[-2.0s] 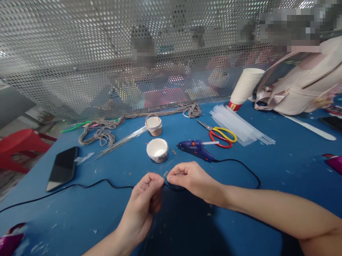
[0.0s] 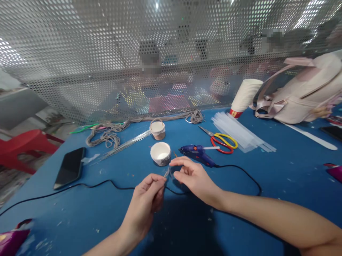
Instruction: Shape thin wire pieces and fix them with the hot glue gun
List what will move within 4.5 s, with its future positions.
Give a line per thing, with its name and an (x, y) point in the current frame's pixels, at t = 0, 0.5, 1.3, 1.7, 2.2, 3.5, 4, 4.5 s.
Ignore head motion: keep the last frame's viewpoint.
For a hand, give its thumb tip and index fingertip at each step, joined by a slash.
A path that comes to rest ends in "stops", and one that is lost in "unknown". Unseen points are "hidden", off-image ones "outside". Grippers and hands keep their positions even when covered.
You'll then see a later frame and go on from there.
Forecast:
thin wire wrapped with grey cord: (166, 176) (163, 176) (170, 184) (169, 182) (170, 185) (170, 187) (170, 185) (165, 175)
left hand: (164, 177)/(163, 185) (162, 177)/(161, 184) (171, 181)/(168, 191) (170, 180)/(167, 189) (173, 185)/(168, 194) (175, 186)/(168, 193) (175, 183)/(169, 189) (165, 180)/(166, 177)
right hand: (174, 174)/(169, 169) (169, 181)/(168, 184) (170, 182)/(169, 187) (171, 177)/(165, 180) (170, 182)/(173, 188) (171, 183)/(177, 192) (171, 185)/(172, 190) (171, 173)/(168, 173)

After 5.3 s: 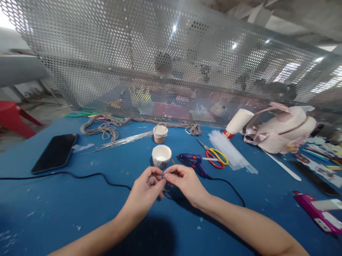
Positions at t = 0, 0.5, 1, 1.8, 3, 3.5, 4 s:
blue hot glue gun: (193, 160) (193, 160) (193, 160) (193, 160) (193, 160) (198, 167) (186, 194)
thin wire wrapped with grey cord: (163, 176) (163, 175) (163, 171) (159, 175) (160, 172) (154, 173) (155, 177)
left hand: (169, 178)/(163, 178) (168, 176)/(165, 184) (166, 172)/(164, 176) (157, 175)/(156, 179) (162, 174)/(159, 178) (156, 175)/(151, 182) (156, 182)/(151, 189)
right hand: (164, 176)/(164, 176) (162, 179)/(162, 174) (164, 177)/(165, 179) (162, 186)/(161, 189) (193, 167)/(192, 160) (194, 174)/(192, 171) (183, 205)/(180, 197)

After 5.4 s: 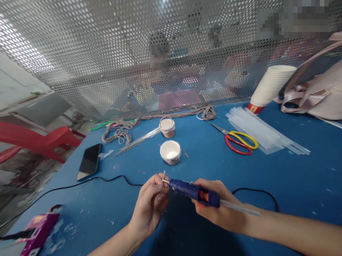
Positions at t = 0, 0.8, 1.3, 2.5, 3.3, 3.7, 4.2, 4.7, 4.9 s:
right hand: (197, 201)/(194, 199) (197, 201)/(196, 197) (198, 202)/(197, 199) (197, 195)/(197, 194) (200, 196)/(199, 198) (198, 197)/(203, 199) stops

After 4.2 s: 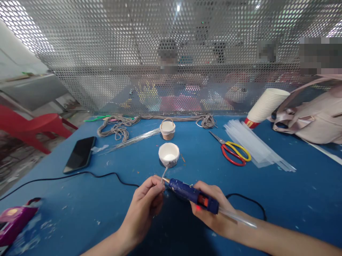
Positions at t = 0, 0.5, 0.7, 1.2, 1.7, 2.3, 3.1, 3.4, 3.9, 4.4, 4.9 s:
blue hot glue gun: (194, 196) (194, 196) (196, 193) (195, 193) (196, 194) (197, 197) (196, 168) stops
left hand: (164, 182)/(161, 192) (163, 183)/(160, 193) (163, 183)/(160, 193) (164, 184)/(160, 193) (164, 183)/(161, 193) (163, 181)/(160, 191) (162, 181)/(161, 192) (166, 186)/(165, 195) (164, 186)/(162, 192) (162, 180)/(166, 187) (163, 183)/(165, 192)
right hand: (193, 205)/(197, 206) (193, 204)/(198, 206) (194, 201)/(199, 203) (193, 201)/(198, 204) (194, 203)/(200, 206) (194, 205)/(201, 208) (212, 174)/(199, 166) (172, 186)/(173, 189) (163, 183)/(167, 185) (168, 179)/(172, 182) (167, 178)/(173, 182)

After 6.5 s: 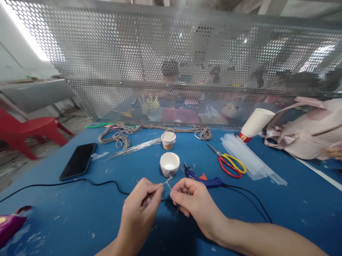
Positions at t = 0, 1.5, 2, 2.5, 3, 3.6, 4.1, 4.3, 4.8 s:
thin wire wrapped with grey cord: (166, 182) (167, 180) (167, 180) (168, 180) (168, 181) (170, 192) (174, 191) (176, 196) (182, 204)
left hand: (162, 188)/(163, 195) (167, 185)/(164, 195) (167, 186)/(164, 196) (168, 186)/(164, 194) (167, 188)/(165, 196) (171, 192)/(167, 200) (172, 197)/(170, 204) (174, 201)/(174, 209) (180, 207)/(177, 216)
right hand: (169, 194)/(174, 197) (169, 187)/(172, 190) (171, 186)/(173, 189) (173, 185)/(176, 188) (172, 184)/(174, 186) (169, 188)/(171, 189) (170, 189)/(168, 189) (173, 190)/(171, 193) (178, 196)/(175, 204)

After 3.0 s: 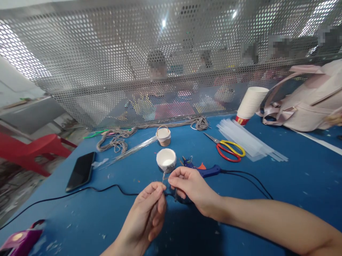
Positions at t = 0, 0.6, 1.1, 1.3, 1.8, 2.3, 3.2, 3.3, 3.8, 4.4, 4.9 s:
thin wire wrapped with grey cord: (164, 178) (167, 188) (170, 187) (172, 192) (178, 198) (173, 195) (167, 186) stops
left hand: (163, 185)/(163, 192) (166, 189)/(165, 196) (167, 193)/(168, 200) (170, 196)/(171, 203) (177, 201)/(176, 209) (174, 196)/(171, 207) (166, 189)/(164, 203) (165, 188)/(164, 202) (166, 190)/(165, 202) (165, 189)/(166, 199) (166, 190)/(167, 198)
right hand: (168, 180)/(171, 181) (165, 185)/(168, 185) (166, 185)/(165, 186) (168, 186)/(167, 189) (172, 191)/(171, 199) (172, 192)/(172, 201) (174, 192)/(175, 192) (174, 191)/(176, 191) (174, 190)/(182, 193) (175, 188)/(174, 193) (172, 189)/(172, 193)

